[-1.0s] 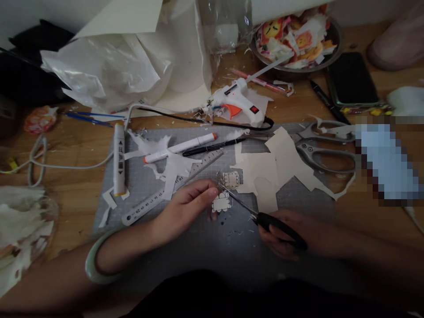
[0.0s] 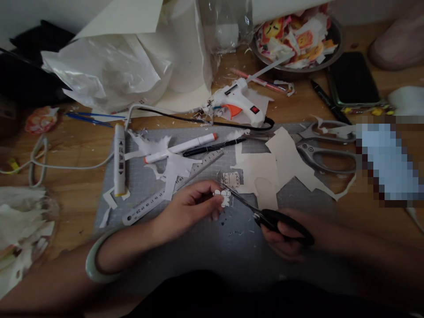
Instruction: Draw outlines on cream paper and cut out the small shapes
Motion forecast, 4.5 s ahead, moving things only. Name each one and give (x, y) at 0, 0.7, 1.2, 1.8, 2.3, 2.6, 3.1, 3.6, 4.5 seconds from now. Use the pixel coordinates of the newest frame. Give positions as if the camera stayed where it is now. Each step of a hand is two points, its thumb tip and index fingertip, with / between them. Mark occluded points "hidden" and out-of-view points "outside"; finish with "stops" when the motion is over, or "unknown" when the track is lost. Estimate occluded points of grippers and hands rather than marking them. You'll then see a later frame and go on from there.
left hand: (227, 198)/(219, 207) (229, 202)/(219, 211) (227, 196)/(217, 205) (222, 188)/(214, 195) (217, 184)/(213, 189) (219, 186)/(215, 190) (220, 186)/(216, 191) (224, 191)/(215, 196) (226, 191)/(216, 197)
right hand: (275, 229)/(283, 240) (272, 227)/(284, 241) (271, 222)/(284, 238) (270, 225)/(285, 238) (268, 221)/(283, 241) (260, 221)/(282, 245) (261, 227)/(282, 246) (268, 219)/(283, 235) (269, 218)/(282, 236)

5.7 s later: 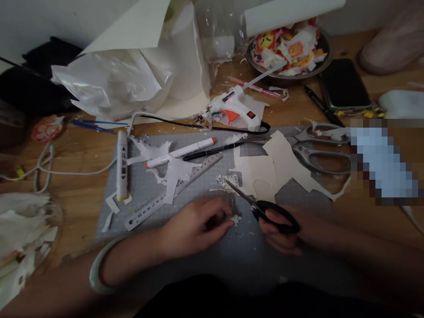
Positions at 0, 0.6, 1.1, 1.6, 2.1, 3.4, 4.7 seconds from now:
black-handled scissors: (259, 208) (261, 205) (260, 203) (265, 198) (267, 201) (263, 207) (262, 221)
squarish paper piece with drawn pattern: (230, 183) (232, 184) (231, 184) (231, 174) (233, 179) (232, 186) (221, 201)
left hand: (231, 221)/(230, 223) (225, 212)/(233, 202) (227, 211)/(232, 195) (222, 210)/(230, 183) (222, 213)/(235, 182) (214, 205)/(225, 189) (228, 203)/(219, 224)
right hand: (264, 209)/(275, 233) (266, 205)/(276, 230) (264, 203)/(276, 228) (274, 191)/(281, 224) (284, 192)/(282, 235) (274, 208)/(275, 235) (272, 233)/(284, 242)

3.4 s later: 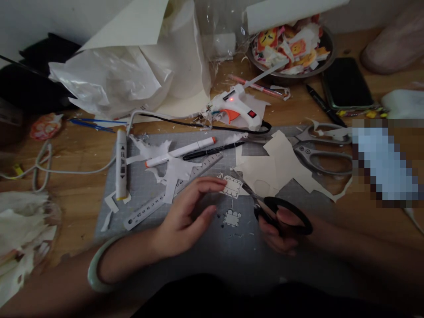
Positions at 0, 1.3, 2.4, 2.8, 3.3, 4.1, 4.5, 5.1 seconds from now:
black-handled scissors: (264, 208) (262, 222) stops
squarish paper piece with drawn pattern: (232, 186) (222, 202) (221, 197) (221, 197) (223, 205) (227, 206) (227, 204) (223, 202)
left hand: (213, 206)/(225, 189) (228, 204)/(218, 225) (224, 197)/(215, 217) (223, 194)/(216, 213) (233, 218)/(225, 229) (234, 217)/(232, 235) (232, 214)/(233, 232) (228, 204)/(228, 221)
right hand: (275, 209)/(276, 236) (272, 234)/(284, 243) (272, 230)/(284, 242) (273, 228)/(285, 244) (270, 228)/(281, 245) (270, 228)/(283, 243) stops

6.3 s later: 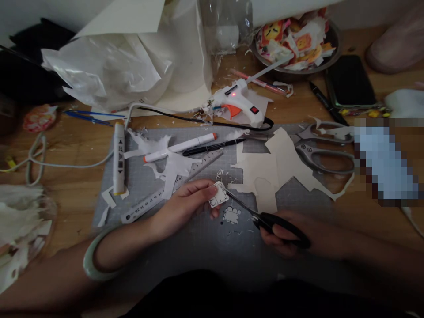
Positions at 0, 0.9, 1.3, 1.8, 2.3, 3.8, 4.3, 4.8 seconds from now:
squarish paper piece with drawn pattern: (217, 194) (214, 194) (216, 193) (224, 196) (225, 202) (227, 208) (226, 202) (225, 201)
left hand: (223, 189)/(220, 205) (222, 186)/(214, 195) (222, 188)/(214, 197) (228, 200)/(225, 214) (230, 208)/(227, 219) (231, 213)/(228, 222) (230, 207)/(226, 219) (228, 203)/(224, 217)
right hand: (268, 233)/(284, 241) (266, 233)/(288, 246) (266, 232)/(284, 240) (264, 227)/(283, 240) (263, 234)/(281, 245) (257, 226)/(275, 248) (258, 225)/(277, 245) (259, 224)/(276, 243)

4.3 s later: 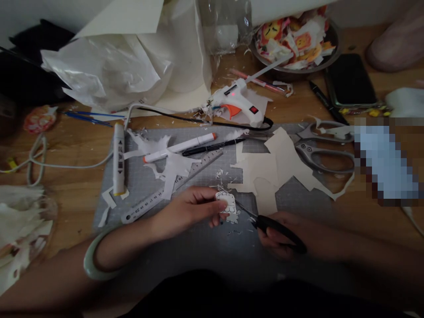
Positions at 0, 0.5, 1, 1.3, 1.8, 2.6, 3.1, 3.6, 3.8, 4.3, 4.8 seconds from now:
squarish paper piece with drawn pattern: (226, 202) (225, 201) (223, 199) (223, 198) (215, 196) (212, 197) (215, 195) (224, 197) (224, 198) (228, 208) (228, 208)
left hand: (230, 207)/(226, 219) (228, 203)/(224, 216) (225, 197)/(221, 212) (225, 195)/(221, 211) (221, 190)/(217, 205) (221, 181)/(218, 198) (221, 185)/(216, 201) (229, 200)/(227, 215) (231, 201)/(226, 217) (233, 212)/(226, 227) (232, 212)/(227, 228)
right hand: (258, 225)/(277, 245) (258, 224)/(276, 243) (258, 226)/(278, 243) (258, 229)/(277, 243) (257, 228)/(275, 245) (255, 238)/(278, 251) (257, 227)/(278, 246) (258, 224)/(280, 245) (258, 226)/(277, 248) (255, 231)/(279, 255) (255, 238)/(279, 253)

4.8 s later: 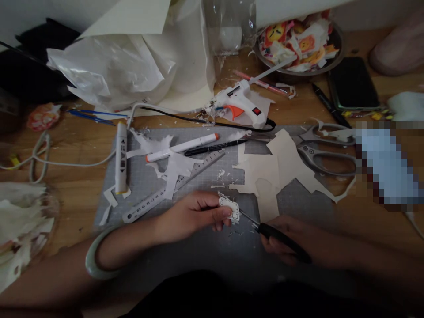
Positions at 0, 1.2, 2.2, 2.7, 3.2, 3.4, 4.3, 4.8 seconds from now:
squarish paper piece with drawn pattern: (229, 208) (225, 203) (213, 197) (211, 196) (214, 196) stops
left hand: (233, 213)/(228, 228) (227, 201)/(221, 218) (221, 187)/(217, 201) (220, 181)/(210, 194) (222, 184)/(212, 193) (224, 188)/(213, 197) (222, 186)/(213, 192) (223, 186)/(216, 192)
right hand: (257, 239)/(280, 255) (259, 232)/(278, 249) (260, 228)/(279, 250) (260, 240)/(287, 252) (263, 238)/(283, 254) (265, 238)/(287, 256) stops

